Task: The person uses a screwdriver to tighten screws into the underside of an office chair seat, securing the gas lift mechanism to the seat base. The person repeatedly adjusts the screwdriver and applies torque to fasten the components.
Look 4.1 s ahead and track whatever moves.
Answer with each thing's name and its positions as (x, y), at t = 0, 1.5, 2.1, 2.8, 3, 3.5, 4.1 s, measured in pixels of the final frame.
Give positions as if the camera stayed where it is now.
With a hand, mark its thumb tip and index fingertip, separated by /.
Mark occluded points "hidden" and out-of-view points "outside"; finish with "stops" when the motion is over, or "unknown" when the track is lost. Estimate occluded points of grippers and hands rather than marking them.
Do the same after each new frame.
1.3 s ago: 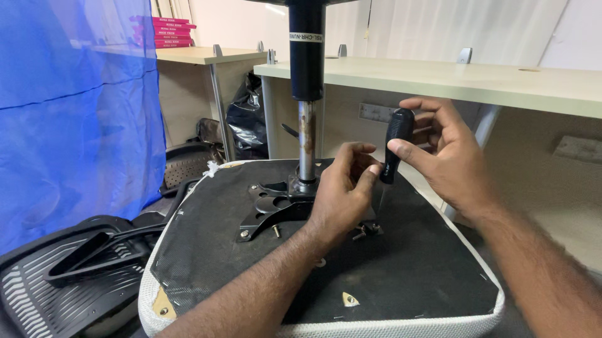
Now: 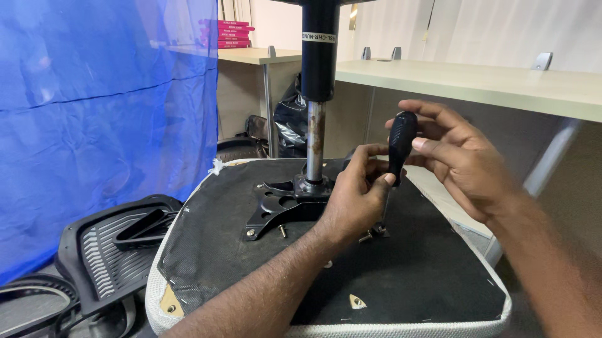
left hand: (391, 175)/(389, 150) (395, 188)/(379, 151) (382, 183)/(381, 156) (399, 190)/(378, 150) (402, 189)/(380, 150) (404, 186)/(382, 150) (385, 178)/(384, 153)
right hand: (415, 143)/(402, 108) (393, 147)/(409, 121) (415, 148)/(403, 113) (393, 149)/(411, 118) (390, 149)/(412, 118) (395, 148)/(404, 121) (410, 149)/(399, 112)

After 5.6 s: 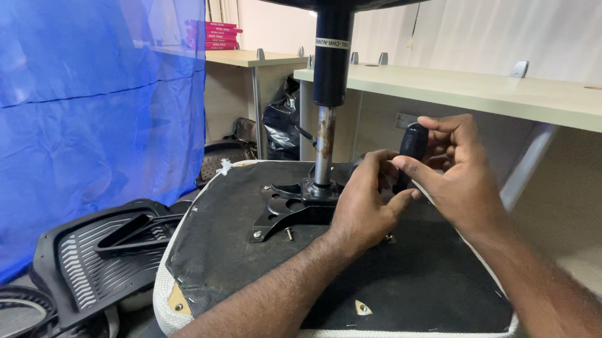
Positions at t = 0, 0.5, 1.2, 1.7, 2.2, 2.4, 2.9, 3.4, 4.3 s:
left hand: (416, 197)/(392, 156) (413, 188)/(392, 155) (400, 185)/(396, 160) (400, 187)/(389, 159) (415, 196)/(391, 156) (418, 196)/(393, 158) (414, 193)/(394, 160) (403, 187)/(395, 161) (403, 190)/(394, 160)
right hand: (399, 163)/(424, 127) (415, 149)/(433, 119) (427, 157)/(418, 116) (420, 156)/(419, 125) (404, 157)/(425, 124) (401, 157)/(425, 127) (413, 150)/(425, 128) (429, 154)/(425, 118) (413, 162)/(421, 125)

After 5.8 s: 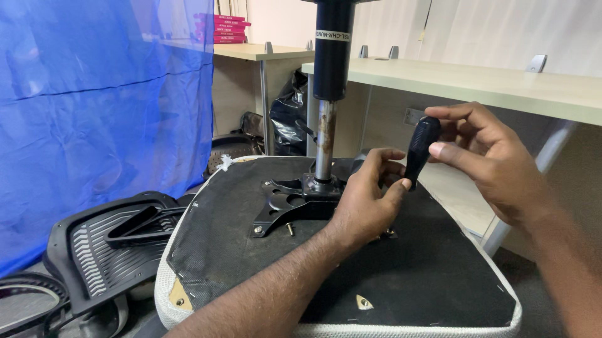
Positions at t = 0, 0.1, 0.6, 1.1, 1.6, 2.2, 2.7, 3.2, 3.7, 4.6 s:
black-handled screwdriver: (416, 162) (414, 163) (415, 163) (415, 168) (411, 170) (410, 164) (408, 162) (402, 169) (403, 163) (406, 163)
left hand: (407, 182)/(402, 156) (405, 180)/(402, 157) (400, 182)/(401, 159) (415, 190)/(395, 153) (418, 192)/(397, 155) (404, 184)/(398, 158) (402, 181)/(401, 158) (414, 186)/(393, 152) (407, 180)/(391, 150) (411, 180)/(395, 156)
right hand: (433, 152)/(429, 123) (437, 155)/(428, 121) (429, 153)/(433, 119) (417, 149)/(443, 118) (406, 152)/(440, 119) (426, 159)/(429, 123) (419, 155)/(425, 121) (399, 154)/(417, 125) (405, 156)/(405, 122) (417, 155)/(414, 116)

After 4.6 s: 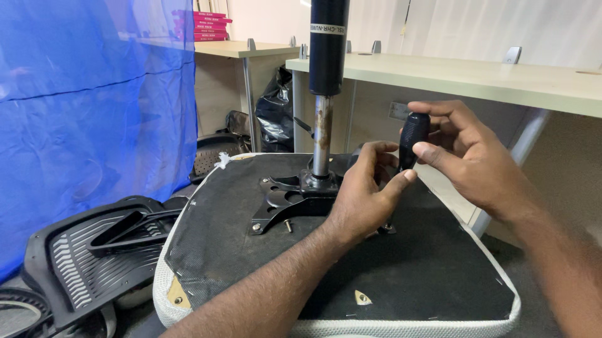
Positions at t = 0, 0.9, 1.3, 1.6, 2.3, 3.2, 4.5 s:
left hand: (413, 175)/(394, 151) (420, 185)/(396, 149) (417, 180)/(394, 146) (409, 178)/(390, 148) (396, 173)/(396, 151) (414, 178)/(400, 166) (415, 177)/(400, 162)
right hand: (418, 150)/(413, 111) (409, 147)/(433, 111) (408, 152)/(429, 114) (414, 150)/(424, 110) (413, 150)/(420, 110) (400, 149)/(434, 114) (397, 153)/(424, 111)

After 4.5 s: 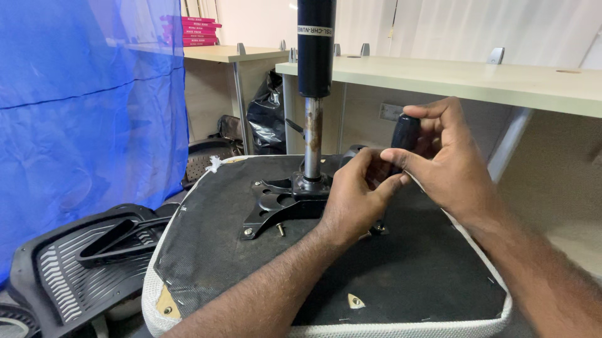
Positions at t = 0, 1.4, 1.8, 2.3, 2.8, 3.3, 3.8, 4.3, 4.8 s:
left hand: (405, 179)/(390, 165) (409, 181)/(389, 150) (404, 181)/(386, 151) (395, 179)/(383, 150) (405, 183)/(382, 158) (400, 179)/(386, 154) (390, 174)/(393, 160) (411, 186)/(382, 126) (395, 175)/(375, 129)
right hand: (387, 156)/(411, 115) (398, 149)/(408, 117) (403, 150)/(408, 116) (414, 150)/(404, 109) (396, 156)/(406, 118) (394, 152)/(407, 111) (408, 152)/(401, 113) (391, 151)/(404, 113) (424, 143)/(423, 105)

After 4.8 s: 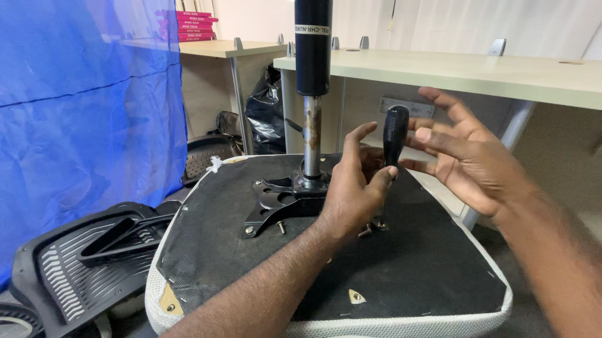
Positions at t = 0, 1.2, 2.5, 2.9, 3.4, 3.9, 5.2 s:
black-handled screwdriver: (391, 155) (392, 162) (400, 152) (404, 153) (402, 156) (400, 151) (404, 158)
left hand: (392, 169)/(371, 123) (405, 173)/(377, 118) (391, 165)/(387, 140) (416, 166)/(392, 125) (413, 163)/(389, 121) (394, 157)/(383, 129) (418, 172)/(382, 117)
right hand: (421, 136)/(419, 97) (386, 147)/(407, 108) (418, 132)/(408, 101) (410, 135)/(416, 105) (398, 141)/(421, 110) (445, 115)/(433, 88) (395, 142)/(425, 113)

